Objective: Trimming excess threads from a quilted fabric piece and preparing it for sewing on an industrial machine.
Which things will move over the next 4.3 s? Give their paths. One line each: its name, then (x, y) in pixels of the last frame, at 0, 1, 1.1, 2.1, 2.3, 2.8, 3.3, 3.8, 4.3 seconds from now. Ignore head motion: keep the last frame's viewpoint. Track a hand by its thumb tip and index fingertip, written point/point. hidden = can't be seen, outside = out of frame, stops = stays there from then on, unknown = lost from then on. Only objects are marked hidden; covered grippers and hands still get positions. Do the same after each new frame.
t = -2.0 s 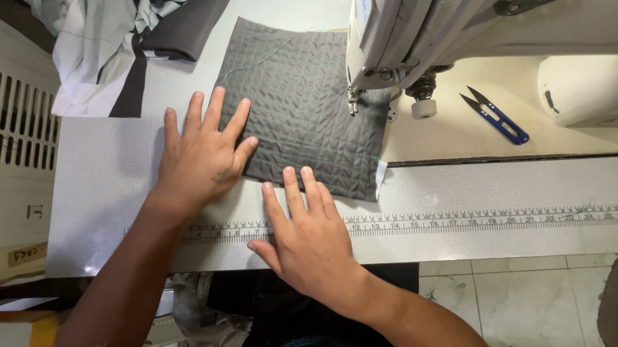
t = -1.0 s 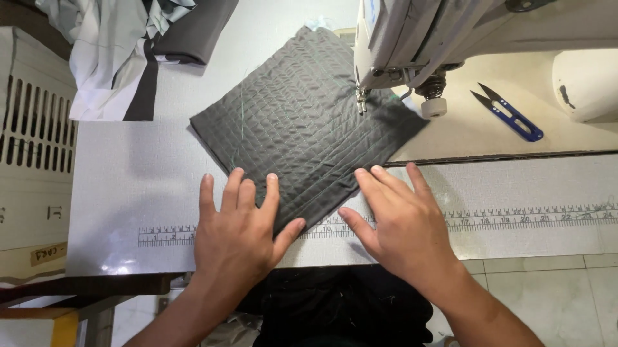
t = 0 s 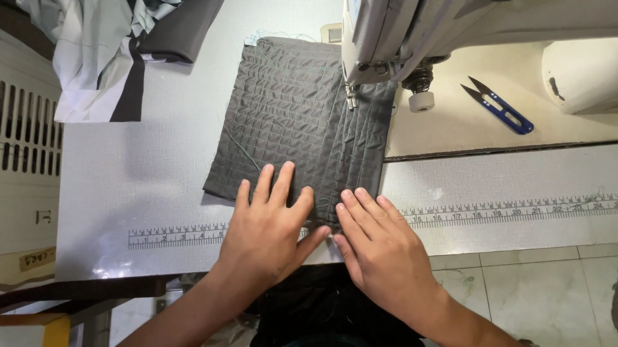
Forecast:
dark gray quilted fabric piece: (304, 130) (299, 106) (300, 104) (300, 59) (299, 49) (302, 38) (300, 23) (260, 13) (220, 158)
blue-handled thread snips: (499, 107) (499, 107) (499, 107) (499, 107) (499, 107) (499, 107) (499, 107) (499, 107) (499, 92)
left hand: (328, 231)/(308, 193) (327, 204)/(307, 164) (334, 213)/(309, 165) (334, 120)/(284, 83) (335, 110)/(286, 72) (333, 90)/(287, 54) (329, 71)/(286, 39) (305, 50)/(292, 34) (280, 117)/(251, 95)
right hand: (337, 234)/(336, 206) (351, 207)/(350, 181) (359, 198)/(357, 177) (346, 172)/(349, 143) (347, 166)/(349, 136) (349, 150)/(352, 118) (356, 151)/(356, 122) (355, 162)/(354, 130) (500, 104)/(505, 94)

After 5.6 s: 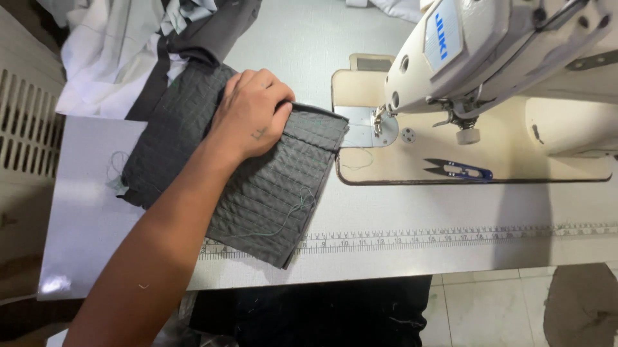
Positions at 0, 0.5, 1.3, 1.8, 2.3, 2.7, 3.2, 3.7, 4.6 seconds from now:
dark gray quilted fabric piece: (237, 169) (237, 167) (181, 166) (183, 166) (184, 165) (181, 161) (181, 162) (183, 159) (189, 162)
blue-handled thread snips: (461, 171) (461, 171) (457, 175) (331, 140) (313, 126) (314, 122) (317, 119) (320, 119) (300, 129)
left hand: (290, 107)/(291, 102) (284, 108)/(285, 104) (253, 105)/(248, 78) (292, 129)/(290, 131) (291, 126)/(288, 131) (288, 120)/(287, 126) (281, 116)/(283, 121) (280, 115)/(283, 119) (282, 107)/(284, 110)

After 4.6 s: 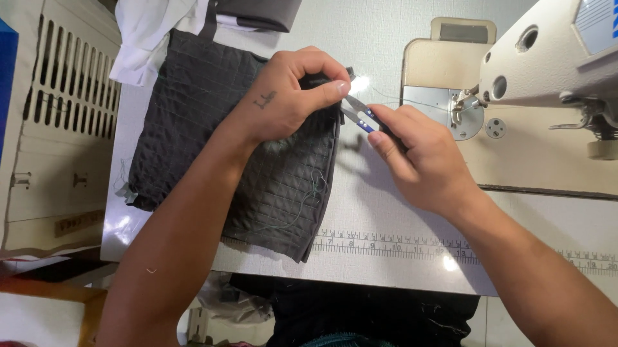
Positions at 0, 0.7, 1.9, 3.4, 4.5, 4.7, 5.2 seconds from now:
dark gray quilted fabric piece: (239, 145) (248, 146) (243, 141) (246, 143) (254, 144) stops
blue-handled thread snips: (367, 118) (404, 118) (389, 120) (418, 105) (385, 127) stops
left hand: (347, 87)/(349, 91) (336, 72)/(340, 31) (328, 71)/(321, 79) (343, 82)/(342, 90) (353, 92)/(350, 98) stops
right hand: (374, 135)/(365, 110) (409, 134)/(403, 124) (395, 118)/(369, 118) (427, 110)/(392, 103) (396, 128)/(368, 125) stops

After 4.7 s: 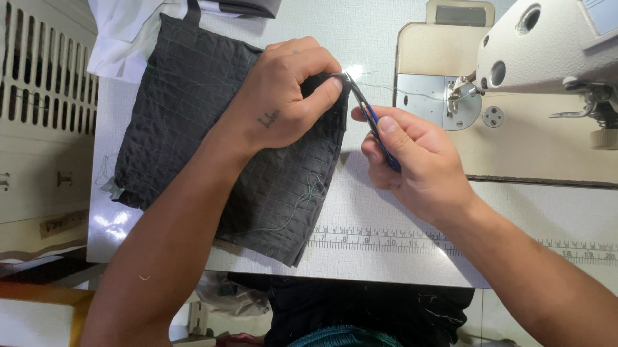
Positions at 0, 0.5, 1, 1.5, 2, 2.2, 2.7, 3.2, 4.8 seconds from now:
dark gray quilted fabric piece: (234, 141) (235, 141) (236, 141) (236, 142) (237, 141) (237, 141) (234, 141) (235, 142) (203, 131)
blue-handled thread snips: (372, 120) (372, 118) (372, 117) (373, 116) (372, 117) (375, 114) (376, 116) (376, 118) (367, 134)
left hand: (336, 82)/(334, 89) (337, 84)/(335, 89) (337, 86)/(335, 90) (338, 86)/(334, 92) (338, 87)/(335, 91) (337, 85)/(335, 91) (334, 83)/(332, 89) (333, 84)/(332, 90) (289, 65)/(286, 70)
right hand: (383, 120)/(355, 116) (383, 119)/(356, 117) (380, 120)/(356, 114) (385, 115)/(356, 114) (383, 117)/(356, 116) (386, 115)/(358, 114) (389, 116)/(359, 114) (386, 119)/(359, 115) (365, 153)/(371, 125)

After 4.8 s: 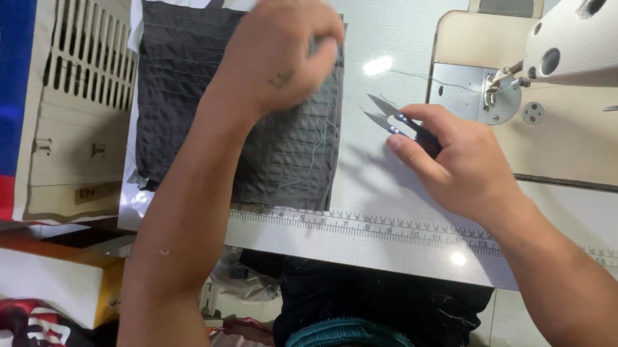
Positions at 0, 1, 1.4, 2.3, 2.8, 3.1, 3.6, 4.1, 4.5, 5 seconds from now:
dark gray quilted fabric piece: (239, 108) (240, 106) (243, 119) (309, 194) (316, 190) (317, 190) (308, 198) (306, 198) stops
blue-handled thread snips: (400, 123) (386, 136) (396, 125) (394, 130) (422, 127) (438, 141) (415, 134) (376, 134) (370, 127) (391, 126)
left hand: (329, 47)/(326, 53) (330, 190)/(341, 194) (332, 158)/(316, 117) (300, 115)/(302, 75) (294, 73)/(272, 85) (279, 66)/(247, 93) (335, 129)/(324, 118) (331, 107)/(330, 108) (329, 105)/(328, 107) (327, 103)/(329, 104)
right hand: (397, 141)/(404, 115) (389, 152)/(386, 131) (398, 137)/(400, 116) (401, 143)/(408, 130) (403, 147)/(434, 164) (420, 162)/(471, 173) (410, 147)/(417, 132) (375, 143)/(387, 126) (366, 133)/(375, 119) (387, 138)/(397, 118)

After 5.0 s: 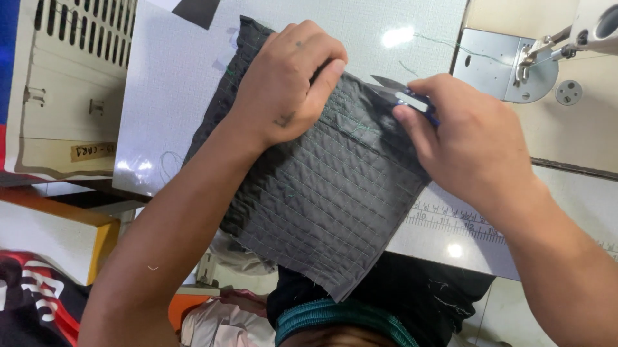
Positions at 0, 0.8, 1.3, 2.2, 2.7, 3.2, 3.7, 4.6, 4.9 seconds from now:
blue-handled thread snips: (408, 98) (399, 106) (411, 105) (399, 106) (402, 115) (394, 107) (403, 105) (410, 111) (412, 109)
left hand: (340, 64)/(342, 67) (350, 80)/(353, 78) (350, 78)/(352, 78) stops
right hand: (403, 111)/(415, 90) (398, 116)/(408, 101) (409, 114)/(417, 100) (399, 116)/(409, 104) (399, 124)/(412, 113) (394, 116)/(407, 105) (400, 115)/(411, 103) (408, 122)/(424, 105) (410, 120)/(423, 104)

